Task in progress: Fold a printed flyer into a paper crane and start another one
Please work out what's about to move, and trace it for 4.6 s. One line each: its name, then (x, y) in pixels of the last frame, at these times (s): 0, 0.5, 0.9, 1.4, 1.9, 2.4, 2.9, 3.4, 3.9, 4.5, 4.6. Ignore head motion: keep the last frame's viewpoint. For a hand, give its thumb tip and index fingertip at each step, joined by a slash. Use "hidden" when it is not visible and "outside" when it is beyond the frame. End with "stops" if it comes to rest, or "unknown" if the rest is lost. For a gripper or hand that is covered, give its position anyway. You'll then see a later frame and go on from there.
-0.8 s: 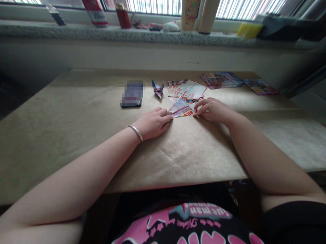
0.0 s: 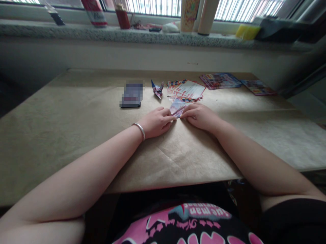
left hand: (172, 123)/(177, 120) (170, 123)/(173, 121) (163, 124)/(165, 126) (160, 126)/(163, 128) (160, 123)/(163, 126) (167, 123)/(168, 123) (164, 123)/(164, 126) (168, 125)/(171, 122) (166, 126)/(166, 125) (165, 126)/(162, 127) (164, 125)/(163, 126)
right hand: (187, 116)/(180, 119) (185, 116)/(179, 119) (186, 117)/(179, 120) (186, 117)/(180, 120) (185, 117)/(180, 120) (179, 121)/(170, 120) (188, 117)/(179, 119) (197, 114)/(187, 116) (203, 111)/(195, 115) (197, 108)/(192, 109) (192, 112)/(186, 109)

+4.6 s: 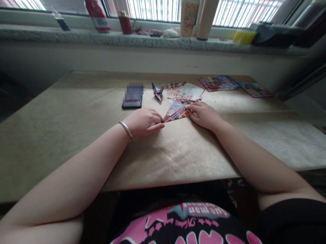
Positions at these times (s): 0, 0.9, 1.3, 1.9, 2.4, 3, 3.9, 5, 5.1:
square printed flyer sheet: (177, 112) (174, 119) (176, 119) (175, 122) (174, 123) (175, 120) (175, 122) (173, 117) (173, 115)
left hand: (164, 125)/(162, 126) (166, 124)/(172, 115) (169, 125)/(172, 119) (168, 123)/(168, 106) (162, 111)/(163, 111) (171, 130)/(181, 133) (159, 124)/(163, 126) (153, 119)/(151, 121) (152, 119)/(150, 121)
right hand: (191, 113)/(185, 110) (184, 116)/(178, 113) (189, 108)/(190, 119) (183, 125)/(180, 116) (184, 123)/(181, 116) (185, 118)/(183, 113) (188, 119)/(183, 117) (193, 120)/(190, 123) (194, 119)/(191, 122)

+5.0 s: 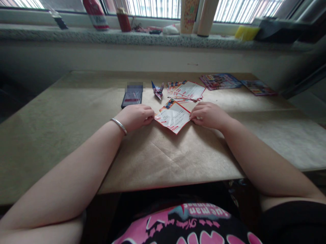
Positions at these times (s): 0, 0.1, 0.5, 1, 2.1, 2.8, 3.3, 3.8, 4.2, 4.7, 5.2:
square printed flyer sheet: (173, 117) (173, 115) (173, 110) (173, 111) (185, 131) (181, 118) (176, 116) (174, 115) (171, 112) (169, 109) (169, 109)
left hand: (152, 119)/(151, 121) (151, 118)/(150, 121) (154, 116)/(152, 117) (156, 115)/(154, 114) (162, 123)/(167, 118) (168, 133)/(169, 122) (170, 136)/(172, 120) (169, 133)/(173, 123) (167, 129)/(165, 122) (168, 123)/(169, 124) (165, 117)/(162, 123)
right hand: (194, 119)/(191, 122) (194, 119)/(192, 122) (192, 115)/(193, 117) (189, 114)/(193, 116) (192, 113)/(190, 115) (196, 103)/(192, 106) (189, 115)/(185, 111) (188, 116)/(183, 110) (186, 124)/(182, 120) (184, 121)/(183, 122) (186, 119)/(184, 121)

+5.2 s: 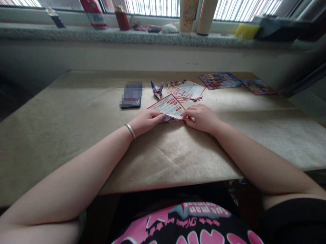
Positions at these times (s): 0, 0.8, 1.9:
right hand: (186, 119)/(184, 121) (181, 120)/(177, 119) (181, 119)/(178, 120)

